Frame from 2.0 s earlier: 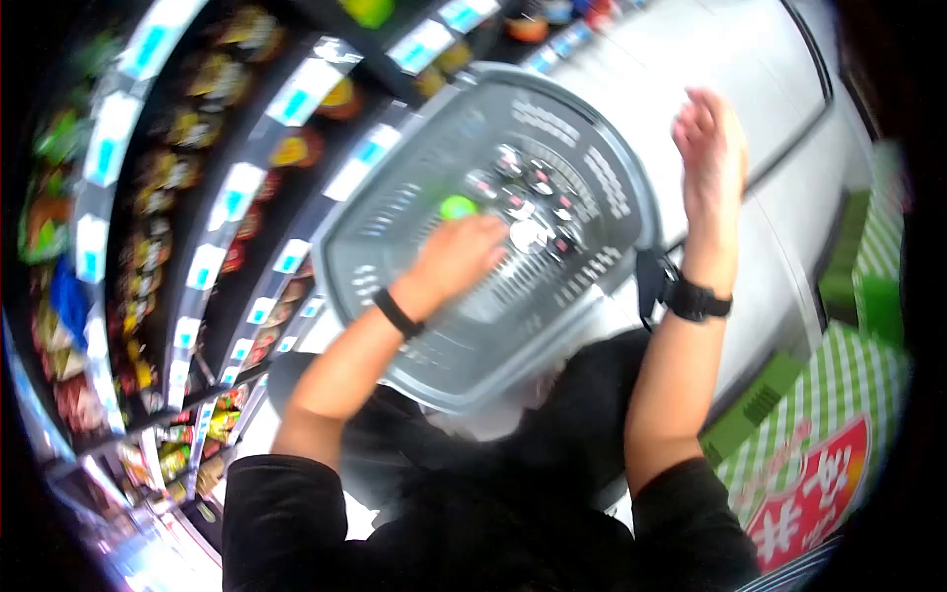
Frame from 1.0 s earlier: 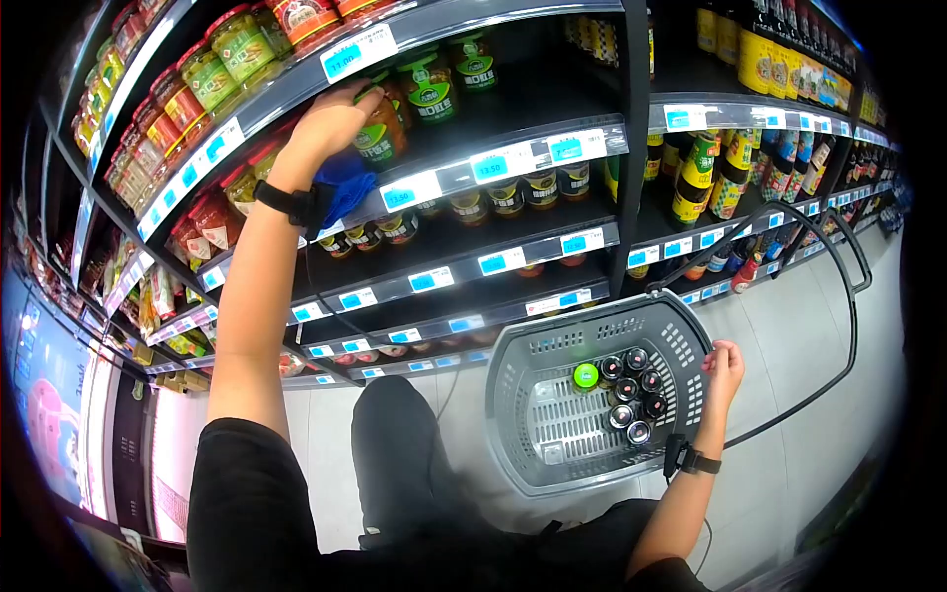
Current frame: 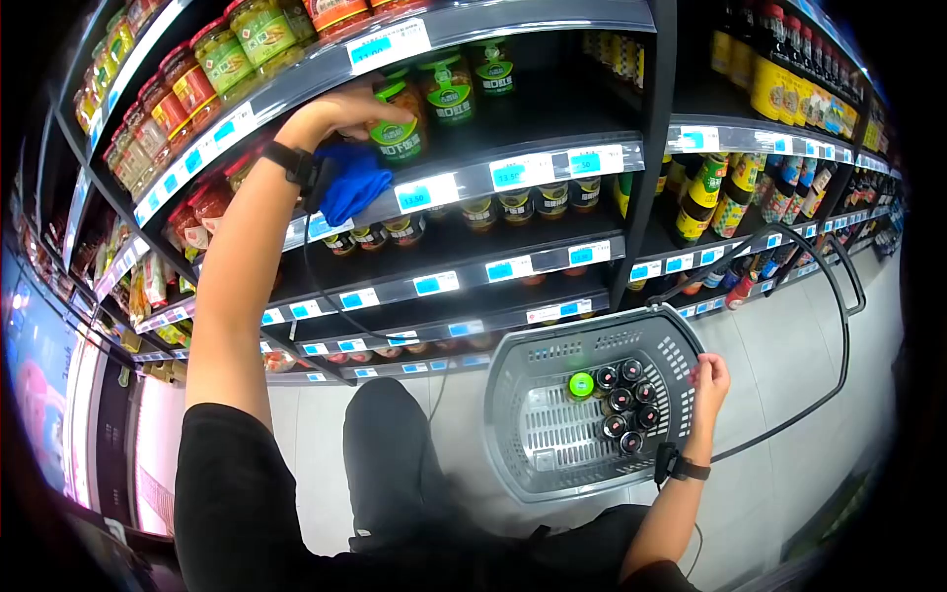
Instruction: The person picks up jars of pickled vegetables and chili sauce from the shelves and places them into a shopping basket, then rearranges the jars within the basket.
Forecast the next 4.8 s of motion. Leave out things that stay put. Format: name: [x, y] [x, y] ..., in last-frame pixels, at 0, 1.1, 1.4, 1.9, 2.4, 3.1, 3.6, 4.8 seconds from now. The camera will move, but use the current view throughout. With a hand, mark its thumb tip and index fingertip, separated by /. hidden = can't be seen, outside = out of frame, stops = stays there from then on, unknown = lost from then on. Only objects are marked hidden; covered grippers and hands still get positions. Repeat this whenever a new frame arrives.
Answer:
green-lidded pickle jar: [395, 120] [598, 408] [593, 418] [592, 410] stops
green-lidded pickle jar: hidden hidden hidden hidden hidden [401, 106] [403, 113] [616, 409]
left hand: [411, 117]/[384, 86] [587, 420]/[612, 407] [583, 429]/[604, 411] [584, 425]/[603, 401] [607, 380]/[611, 366] [431, 86]/[415, 65] [416, 103]/[401, 77] [586, 419]/[625, 414]
right hand: [705, 355]/[699, 357] [718, 365]/[713, 361] [722, 366]/[716, 365] [720, 366]/[715, 363] [696, 354]/[690, 356] [675, 348]/[674, 354] [676, 347]/[675, 353] [708, 355]/[706, 355]

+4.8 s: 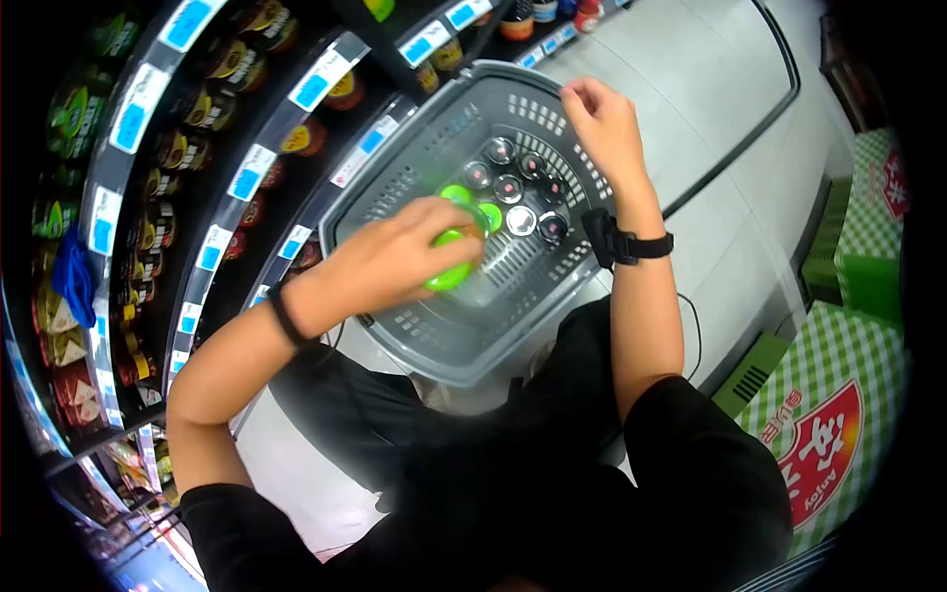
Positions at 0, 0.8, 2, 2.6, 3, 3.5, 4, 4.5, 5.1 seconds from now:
green-lidded pickle jar: [453, 255] [519, 260] stops
green-lidded pickle jar: hidden hidden [62, 120] [60, 123] [49, 231] [365, 256] [417, 238] [422, 228] [409, 232]
left hand: [433, 283]/[472, 253] [521, 262]/[534, 261] unknown
right hand: [567, 95]/[566, 96] [587, 99]/[586, 99] [519, 112]/[523, 117] [506, 124]/[510, 126] [466, 130]/[468, 119] [377, 289]/[328, 215] [427, 254]/[405, 229] [430, 243]/[410, 219] [218, 298]/[218, 296]

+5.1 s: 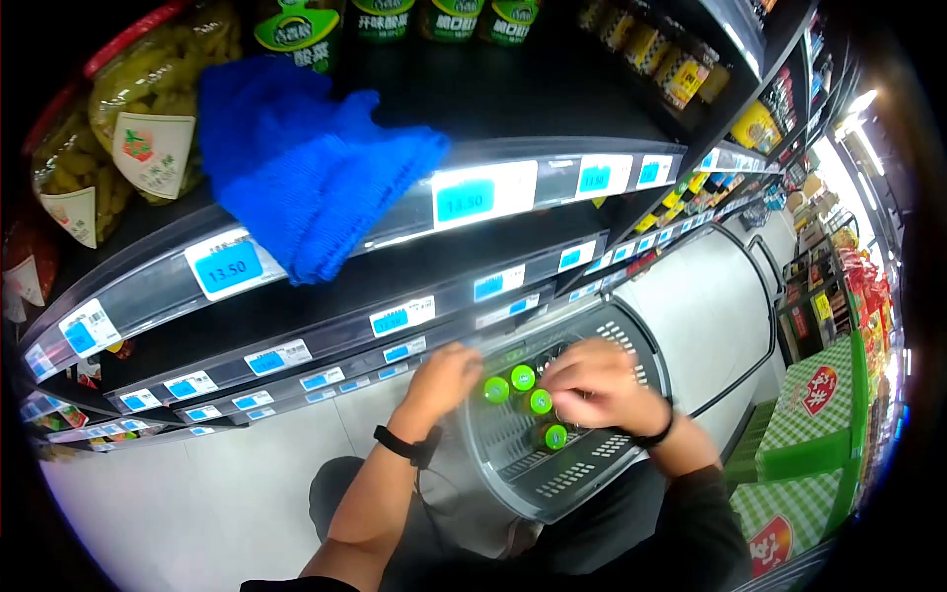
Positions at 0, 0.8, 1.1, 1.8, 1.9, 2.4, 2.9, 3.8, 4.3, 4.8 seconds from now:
green-lidded pickle jar: [451, 16] [461, 10] [468, 15] [542, 398] [527, 406] [514, 416] stops
green-lidded pickle jar: [511, 18] [511, 18] [511, 18] hidden hidden hidden hidden [513, 15] [671, 98] [553, 419]
left hand: [477, 369]/[478, 361] [472, 368]/[471, 357] [466, 369]/[465, 358] [447, 359]/[443, 347] [449, 360]/[445, 350] [459, 368]/[452, 355] [470, 368]/[465, 354] [458, 373]/[453, 359] [446, 369]/[442, 357] [449, 368]/[448, 354]
right hand: [547, 396]/[555, 394] outside [447, 2]/outside [559, 425]/[550, 378] [532, 425]/[526, 394] [506, 434]/[507, 406] [512, 429]/[516, 399] outside [605, 102]/[639, 22] [569, 441]/[552, 410]

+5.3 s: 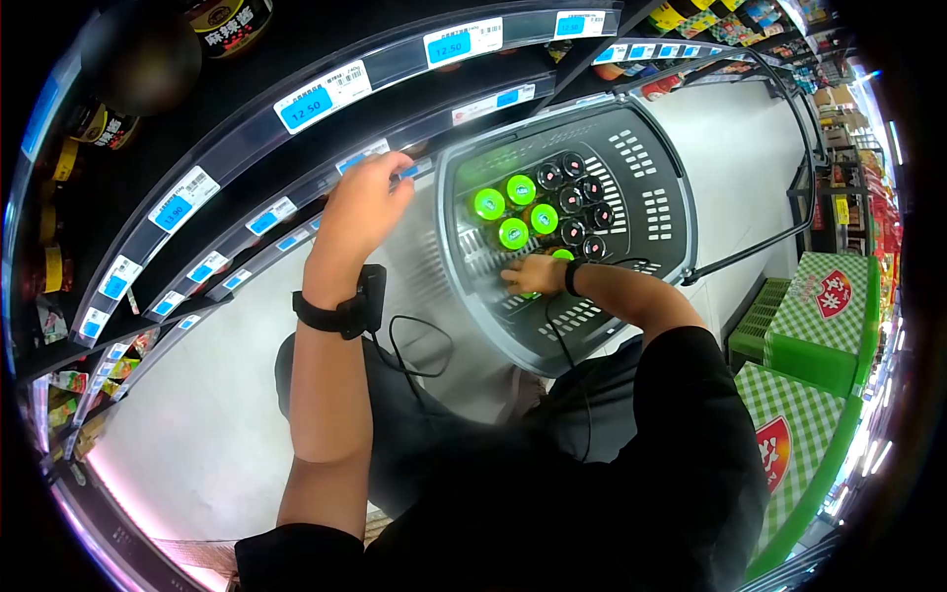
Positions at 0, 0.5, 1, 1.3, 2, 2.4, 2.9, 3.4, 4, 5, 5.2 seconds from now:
green-lidded pickled cabbage jar: hidden hidden hidden hidden hidden [606, 184] [484, 246] [471, 243] stops
left hand: [407, 181]/[406, 165] [424, 175]/[425, 159] [430, 173]/[428, 158] [413, 182]/[411, 164] [409, 178]/[406, 157] [419, 172]/[417, 158] [413, 186]/[409, 169] [424, 190]/[419, 173] [417, 179]/[414, 159] [417, 210]/[407, 182] [415, 207]/[411, 184]

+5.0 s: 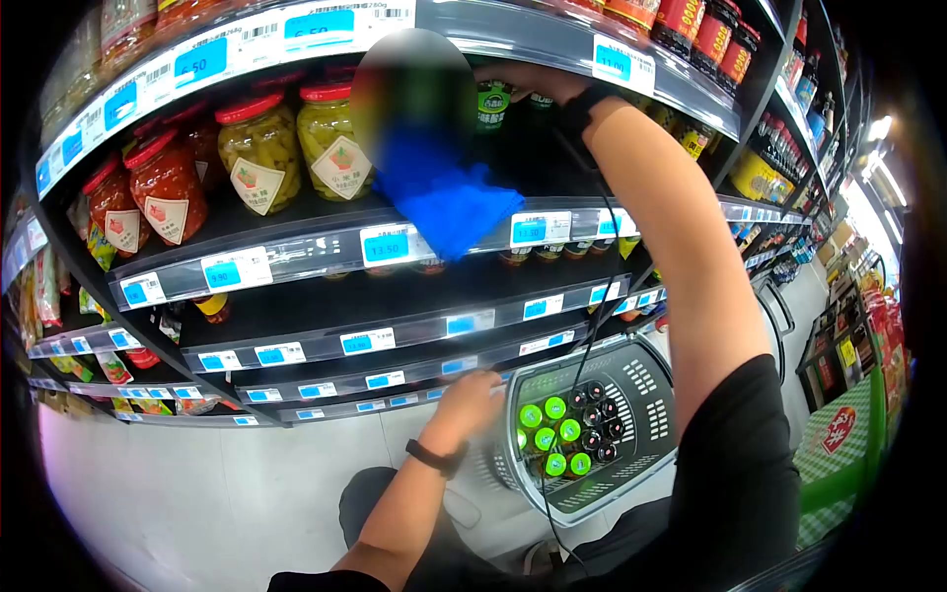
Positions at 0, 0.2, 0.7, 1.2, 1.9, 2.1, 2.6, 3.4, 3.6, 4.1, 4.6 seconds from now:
green-lidded pickled cabbage jar: [491, 101] [510, 108] hidden hidden [503, 103] stops
green-lidded pickled bean jar: hidden hidden hidden hidden [549, 98] [558, 115] [635, 163] stops
left hand: [503, 396]/[497, 381] [502, 394]/[499, 382] [507, 392]/[505, 379] [519, 398]/[517, 381] [527, 397]/[525, 385] [523, 391]/[519, 380] stops
right hand: [471, 76]/[481, 53] [479, 76]/[489, 53] [617, 76]/[613, 65] [585, 94]/[585, 85] [533, 75]/[538, 61] [546, 91]/[553, 76] [655, 146]/[646, 126] [657, 143]/[660, 118] [646, 142]/[650, 113] [641, 154]/[633, 113] [646, 154]/[629, 112]

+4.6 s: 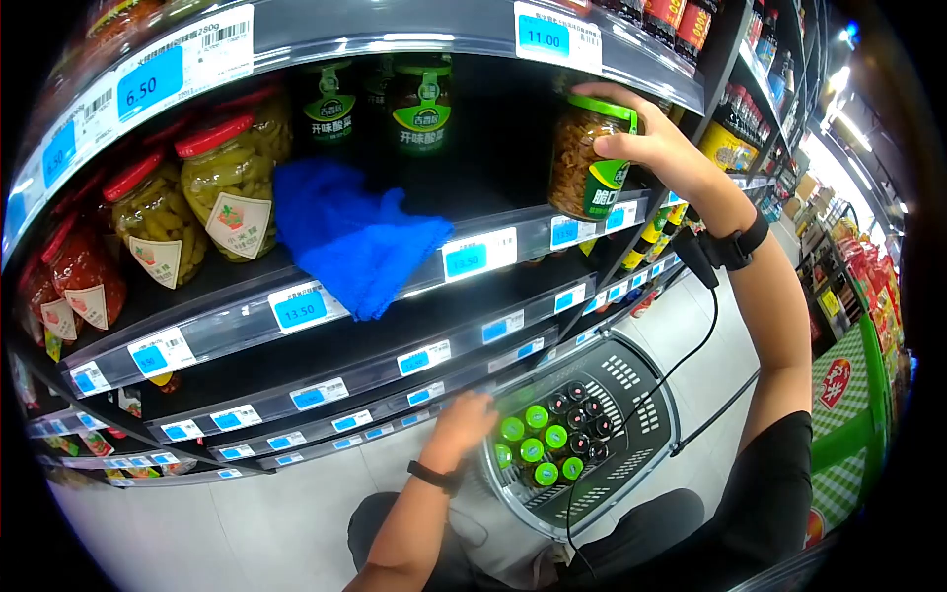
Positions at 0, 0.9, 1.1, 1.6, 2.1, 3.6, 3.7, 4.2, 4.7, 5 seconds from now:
green-lidded pickled bean jar: [592, 157] [594, 159] [594, 159] [590, 157] [578, 148] hidden hidden [723, 371] [701, 375] [690, 377]
left hand: [494, 413]/[489, 399] [495, 410]/[487, 395] [496, 410]/[487, 393] [496, 410]/[489, 394] [495, 409]/[487, 393] [501, 389]/[502, 380] [505, 388]/[506, 380] [519, 464]/[508, 451] [498, 472]/[484, 454] [519, 463]/[502, 450]
right hand: [599, 147]/[573, 97] [596, 150]/[576, 97] [598, 151]/[576, 97] [587, 149]/[573, 98] [557, 137]/[569, 99] [683, 234]/[694, 190] [710, 255]/[721, 210] [727, 376]/[756, 346] [716, 358]/[724, 348] [705, 363]/[719, 349]

